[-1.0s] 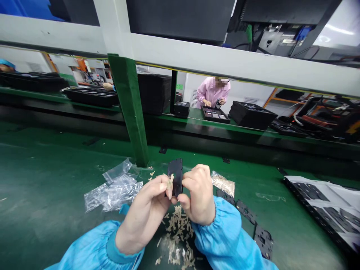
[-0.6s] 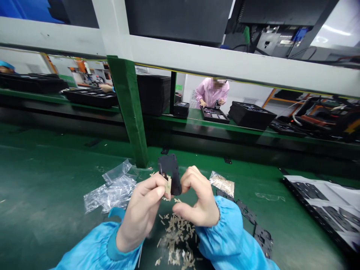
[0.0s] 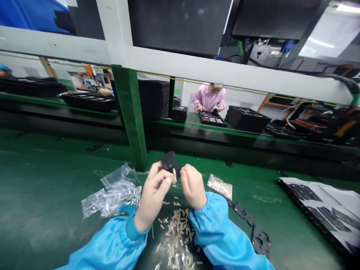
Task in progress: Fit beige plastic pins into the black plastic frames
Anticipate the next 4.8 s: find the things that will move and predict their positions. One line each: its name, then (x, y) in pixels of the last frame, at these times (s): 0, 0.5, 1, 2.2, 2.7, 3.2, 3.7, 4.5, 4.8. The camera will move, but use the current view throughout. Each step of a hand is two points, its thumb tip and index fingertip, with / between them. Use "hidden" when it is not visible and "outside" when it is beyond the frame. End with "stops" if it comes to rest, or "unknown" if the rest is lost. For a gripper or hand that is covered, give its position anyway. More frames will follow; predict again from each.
black plastic frame: (171, 165) (219, 165) stops
black plastic frame: (165, 153) (165, 153) (167, 153) (168, 167) (169, 168) (168, 170) (171, 171) (172, 181) (173, 182)
bunch of beige pins: (174, 176) (158, 166) (156, 164) (174, 176) (174, 177) (173, 179) (174, 181) (172, 187) (173, 187)
left hand: (168, 175)/(172, 184) (154, 166)/(158, 176) (153, 164)/(156, 175) (171, 178)/(176, 183) (171, 178)/(174, 184) (167, 179)/(171, 187) (170, 181)/(172, 190) (168, 185)/(164, 196) (168, 186)/(164, 197)
right hand: (181, 168)/(180, 175) (180, 163)/(182, 159) (171, 158)/(172, 154) (178, 177)/(173, 179) (177, 177)/(172, 179) (185, 180)/(176, 180) (179, 181)/(173, 183) (182, 185)/(174, 190) (181, 185)/(175, 191)

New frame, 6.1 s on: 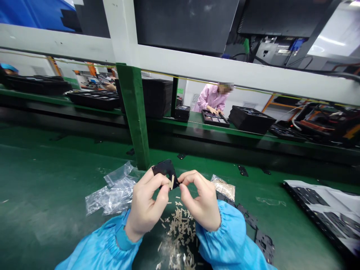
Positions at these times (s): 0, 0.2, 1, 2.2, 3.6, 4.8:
black plastic frame: (166, 174) (166, 174) (168, 176) (168, 178) (167, 187) (174, 182)
bunch of beige pins: (172, 182) (172, 182) (173, 185) (170, 188) (164, 202) (169, 186)
left hand: (164, 183)/(168, 195) (164, 184)/(169, 194) (165, 186)/(170, 197) (163, 185)/(163, 200) (160, 196)/(160, 214) (169, 183)/(164, 196)
right hand: (184, 185)/(182, 190) (183, 186)/(182, 191) (180, 185)/(184, 189) (180, 187)/(185, 192) (176, 203)/(186, 201) (185, 195)/(180, 197)

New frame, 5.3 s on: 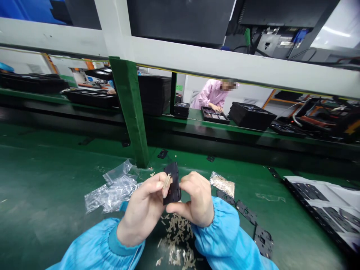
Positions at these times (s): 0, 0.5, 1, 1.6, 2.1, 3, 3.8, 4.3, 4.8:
black plastic frame: (172, 182) (166, 177) (205, 158) (240, 166) stops
black plastic frame: (163, 154) (163, 154) (163, 154) (173, 153) hidden (176, 162) (174, 168) (173, 170) (180, 177)
bunch of beige pins: (167, 184) (169, 187) (158, 159) (156, 159) (173, 164) (175, 174) (174, 178) (171, 175) (175, 186)
left hand: (168, 182)/(162, 196) (165, 184)/(166, 198) (156, 159)/(157, 168) (154, 160)/(156, 169) (172, 164)/(174, 172) (172, 176)/(176, 181) (168, 178)/(169, 190) (167, 173)/(165, 185) (173, 183)/(169, 195)
right hand: (167, 212)/(175, 190) (179, 187)/(181, 198) (195, 161)/(197, 157) (170, 163)/(171, 159) (179, 160)/(175, 159) (179, 174)/(175, 175) (178, 185)/(179, 183) (182, 185)/(180, 190) (185, 183)/(179, 188)

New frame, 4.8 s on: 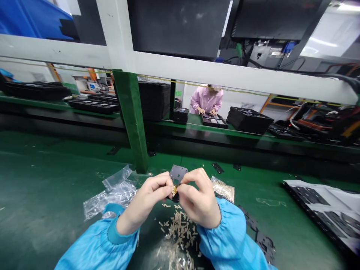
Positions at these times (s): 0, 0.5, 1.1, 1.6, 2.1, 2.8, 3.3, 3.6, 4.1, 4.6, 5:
black plastic frame: (177, 181) (166, 171) (168, 173) (169, 174) (171, 177) (171, 177) (170, 177) (168, 179) (167, 180) (166, 183) (166, 187)
bunch of beige pins: (174, 191) (171, 182) (175, 185) (176, 188) (177, 189) (176, 189) (173, 192) (172, 193) (170, 195) (165, 199) (164, 203)
left hand: (172, 188)/(168, 199) (166, 183)/(170, 193) (168, 187)/(173, 193) (168, 189)/(175, 194) (169, 191)/(175, 196) (167, 191)/(175, 197) (165, 192)/(170, 202) (165, 193)/(169, 204) (163, 192)/(164, 206) (159, 195)/(159, 212) (160, 197)/(161, 215)
right hand: (184, 187)/(177, 192) (186, 180)/(186, 186) (185, 183)/(185, 189) (186, 185)/(185, 191) (184, 185)/(184, 192) (183, 184)/(185, 191) (184, 189)/(186, 194) (181, 191)/(185, 195) (180, 193)/(184, 197) (180, 190)/(181, 197) (178, 202)/(182, 205)

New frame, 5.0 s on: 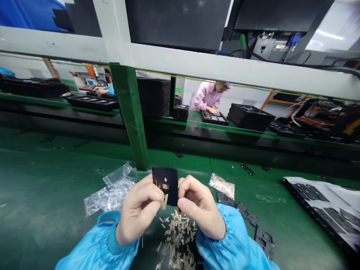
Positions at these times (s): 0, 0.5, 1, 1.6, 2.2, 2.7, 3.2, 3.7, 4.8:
black plastic frame: (166, 185) (169, 187) (173, 183) (172, 181) (173, 180) (169, 181) (164, 181) (165, 180) (192, 167)
black plastic frame: (179, 154) (179, 154) (179, 154) (179, 154) (179, 154) (179, 154) (179, 154) (179, 154) (206, 158)
bunch of beige pins: (164, 201) (163, 199) (167, 192) (166, 188) (167, 187) (165, 193) (168, 195) (168, 193) (152, 163)
left hand: (160, 195)/(160, 213) (160, 196)/(159, 212) (164, 190)/(162, 205) (165, 186)/(163, 200) (167, 184)/(165, 196) (162, 191)/(165, 206) (160, 196)/(166, 210) (163, 193)/(166, 207) (149, 164)/(151, 173)
right hand: (178, 200)/(182, 203) (179, 203)/(179, 207) (181, 198)/(183, 202) (181, 195)/(180, 197) (175, 203)/(175, 187) (182, 203)/(181, 213) (177, 195)/(175, 209) (173, 195)/(177, 203) (204, 161)/(207, 158)

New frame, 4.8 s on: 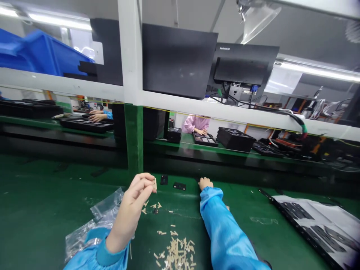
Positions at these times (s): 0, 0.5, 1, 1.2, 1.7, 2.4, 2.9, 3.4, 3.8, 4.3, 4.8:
black plastic frame: (200, 180) (202, 182) (203, 182) (204, 182) (190, 177) (194, 203) (177, 184) (171, 183) (173, 180) (181, 187) (183, 189)
bunch of beige pins: (154, 184) (171, 196) (176, 198) (177, 201) (178, 199) (181, 213) (177, 201) (178, 199) (175, 198) (179, 208) (180, 209)
left hand: (152, 185)/(154, 194) (171, 194)/(171, 206) (175, 196)/(174, 209) (176, 198)/(175, 210) (179, 196)/(178, 206) (183, 210)/(180, 224) (174, 201)/(174, 212) (176, 202)/(180, 206) (172, 200)/(176, 207) (175, 206)/(178, 217) (175, 208)/(177, 218)
right hand: (198, 183)/(200, 179) (200, 184)/(202, 181) (203, 184)/(205, 182) (204, 182)/(207, 181) (192, 180)/(189, 178) (203, 192)/(192, 193) (188, 204)/(185, 202) (181, 202)/(178, 201) (191, 200)/(185, 202) (182, 207)/(180, 210) (184, 207)/(181, 212)

